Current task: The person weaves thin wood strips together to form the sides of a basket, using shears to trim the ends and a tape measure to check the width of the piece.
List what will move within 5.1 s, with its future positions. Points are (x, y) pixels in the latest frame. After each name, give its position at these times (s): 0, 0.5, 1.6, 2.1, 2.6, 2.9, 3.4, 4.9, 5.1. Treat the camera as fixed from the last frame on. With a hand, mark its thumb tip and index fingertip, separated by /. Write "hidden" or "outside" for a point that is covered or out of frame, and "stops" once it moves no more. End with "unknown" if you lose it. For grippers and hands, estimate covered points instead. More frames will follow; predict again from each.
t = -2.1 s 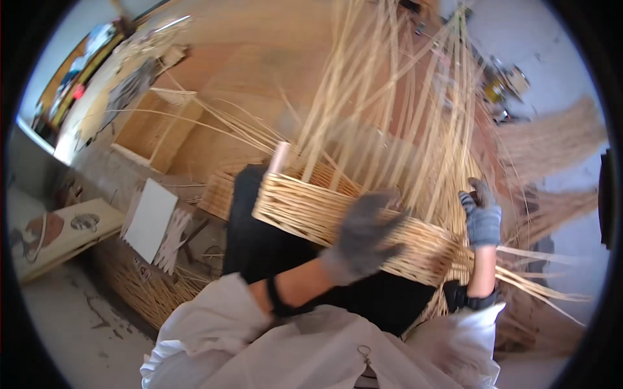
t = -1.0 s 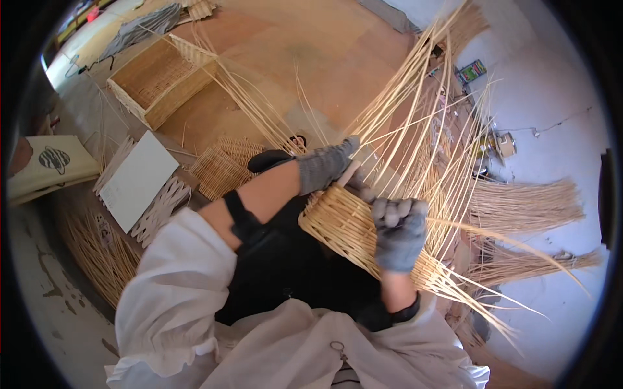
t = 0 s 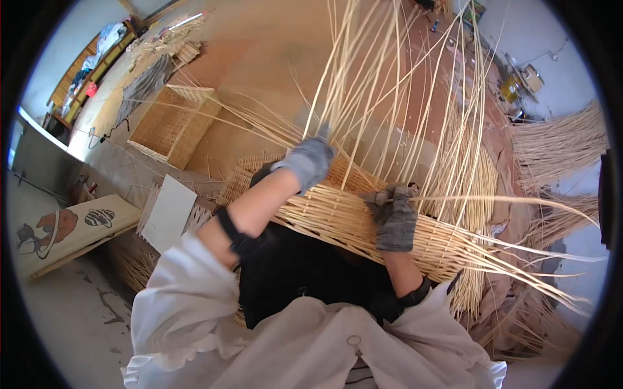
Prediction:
unfinished wicker basket: (349, 216) (364, 216) (362, 220) (372, 223) (374, 223) (370, 223) (366, 217) (431, 184) (422, 185)
left hand: (327, 145)/(324, 131) (357, 192)/(349, 181) (401, 206)/(387, 193) (417, 179)/(402, 144) (443, 221)/(428, 210) (437, 249)/(439, 219) (432, 248)/(433, 221) (319, 189)/(322, 219) (306, 192)/(311, 224)
right hand: (395, 187)/(387, 185) (398, 165)/(401, 156) (443, 160)/(456, 147) (475, 226)/(478, 228) (478, 199)/(483, 184) (482, 231)/(487, 221) (471, 229)/(466, 220) (545, 168)/(542, 180) (526, 191)/(523, 197)

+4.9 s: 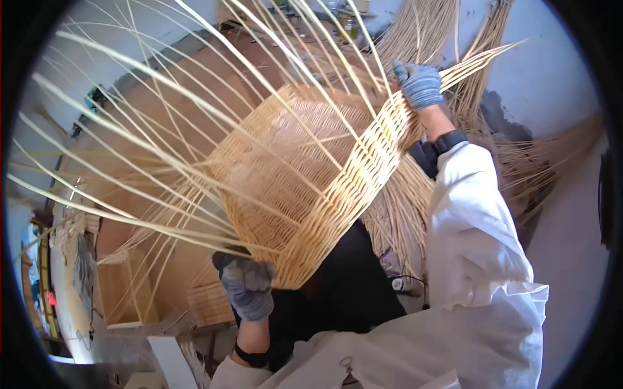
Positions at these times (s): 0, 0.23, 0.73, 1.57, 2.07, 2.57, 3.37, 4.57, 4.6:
unfinished wicker basket: (310, 180) (306, 186) (324, 191) (324, 224) (341, 223) (322, 227) (308, 237) (303, 241) (302, 240)
purple-handled shears: hidden hidden hidden (413, 247) (384, 264) (466, 228) (386, 274) (336, 280) (333, 279)
left hand: (219, 269)/(245, 287) (214, 278)/(243, 295) (161, 240)/(188, 262) (281, 266)/(264, 219) (309, 283)/(286, 244) (419, 278)/(416, 269) (330, 269)/(334, 259) (271, 286)/(269, 281) (268, 283)/(265, 280)
right hand: (394, 61)/(404, 72) (399, 96)/(405, 102) (411, 101)/(420, 115) (472, 226)/(473, 228) (393, 263)/(394, 262) (476, 239)/(476, 245) (400, 292)/(399, 248) (349, 282)/(341, 248) (347, 281)/(339, 247)

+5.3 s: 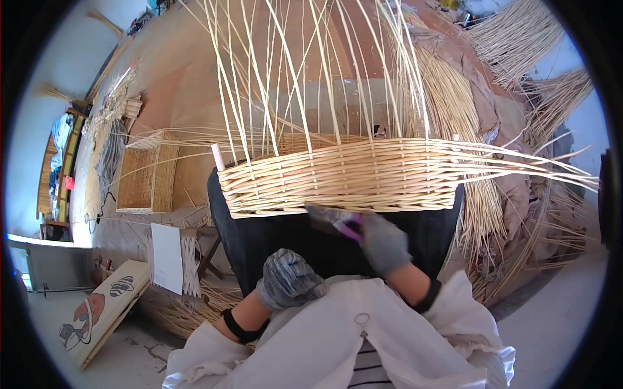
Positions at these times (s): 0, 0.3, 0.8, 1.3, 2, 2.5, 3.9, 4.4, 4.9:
unfinished wicker basket: (339, 175) (339, 175) (339, 175) (352, 176) (345, 174) (324, 174) (334, 183) stops
purple-handled shears: (341, 223) (369, 227) hidden hidden hidden hidden hidden hidden (489, 273)
tape measure: (432, 255) (432, 255) (432, 255) (432, 255) (455, 261) (413, 218) (482, 153) (541, 194) (414, 315)
left hand: (318, 284)/(310, 281) (315, 283)/(304, 283) (347, 281)/(341, 275) (349, 219)/(363, 141) (399, 190)/(392, 144) (320, 200)/(319, 207) (193, 152)/(191, 154) (184, 148)/(185, 150) (436, 161)/(439, 141)
right hand: (368, 235)/(373, 231) (393, 246)/(400, 237) (446, 234)/(451, 236) (432, 265)/(443, 264) (461, 262)/(454, 258) (412, 233)/(411, 221) (480, 150)/(478, 148) (526, 192)/(526, 184) (405, 313)/(404, 310)

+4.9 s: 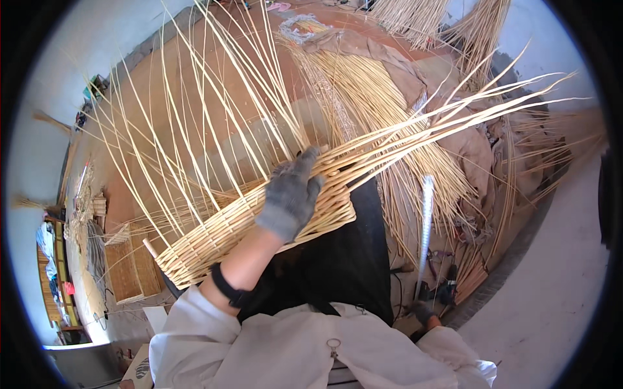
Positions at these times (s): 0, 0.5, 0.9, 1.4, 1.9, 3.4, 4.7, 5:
unfinished wicker basket: (255, 226) (222, 211) (161, 271) (220, 183) (271, 154) (265, 220) (261, 222) (256, 227)
left hand: (319, 176)/(317, 153) (241, 111)/(240, 118) unknown
right hand: (408, 308)/(407, 306) (416, 227)/(412, 225) (253, 134)/(244, 126) outside/(340, 7) (387, 77)/(385, 87) (219, 170)/(218, 174) (239, 151)/(237, 156) (209, 209)/(210, 207)

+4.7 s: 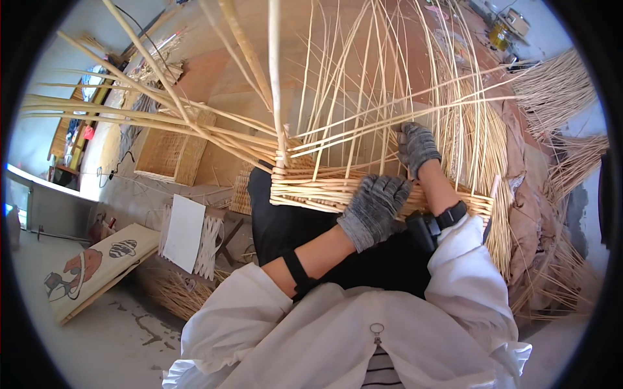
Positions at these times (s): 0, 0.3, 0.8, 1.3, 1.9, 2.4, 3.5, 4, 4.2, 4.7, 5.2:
unfinished wicker basket: (375, 193) (379, 197) (384, 186) (381, 200) (392, 201) (383, 209) (377, 192) (371, 190) (372, 190) (381, 205) (381, 201)
tape measure: hidden hidden hidden hidden (374, 333) hidden (442, 240) (390, 187) (382, 184) (518, 216) (505, 217)
left hand: (400, 230)/(405, 181) (338, 223)/(343, 179) (342, 209)/(344, 175) (293, 230)/(293, 226) (324, 255)/(316, 253) (341, 261)/(329, 252) (263, 134)/(266, 132) (216, 130)/(215, 132) (257, 133)/(264, 139) (231, 136)/(229, 137) (222, 133)/(222, 139)
right hand: (408, 122)/(401, 123) (367, 154)/(364, 152) (350, 115)/(345, 121) (512, 235)/(506, 229) (398, 328)/(398, 327) (395, 321)/(393, 320) (428, 216)/(426, 223) (368, 174)/(368, 179) (358, 172)/(364, 174) (500, 204)/(500, 199) (495, 203)/(496, 198)

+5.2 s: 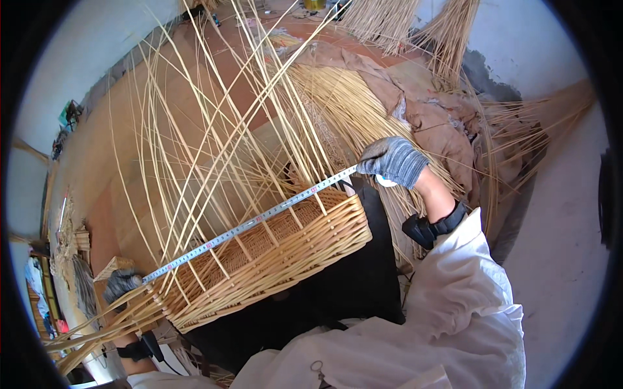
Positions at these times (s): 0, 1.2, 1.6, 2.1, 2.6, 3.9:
unfinished wicker basket: (263, 258) (255, 267) (245, 271) (244, 270) (261, 261) (260, 244)
tape measure: (386, 175) (375, 185) (386, 160) (366, 180) (380, 165) hidden
left hand: (129, 291)/(133, 293) (151, 282)/(151, 284) (119, 280)/(151, 276) (136, 288)/(146, 280) (140, 282)/(142, 280) (225, 306)/(196, 294)
right hand: (364, 172)/(364, 165) (359, 163)/(361, 166) (372, 152)/(373, 151) (377, 151)/(376, 148) (354, 165)/(356, 160) (346, 238)/(316, 192)

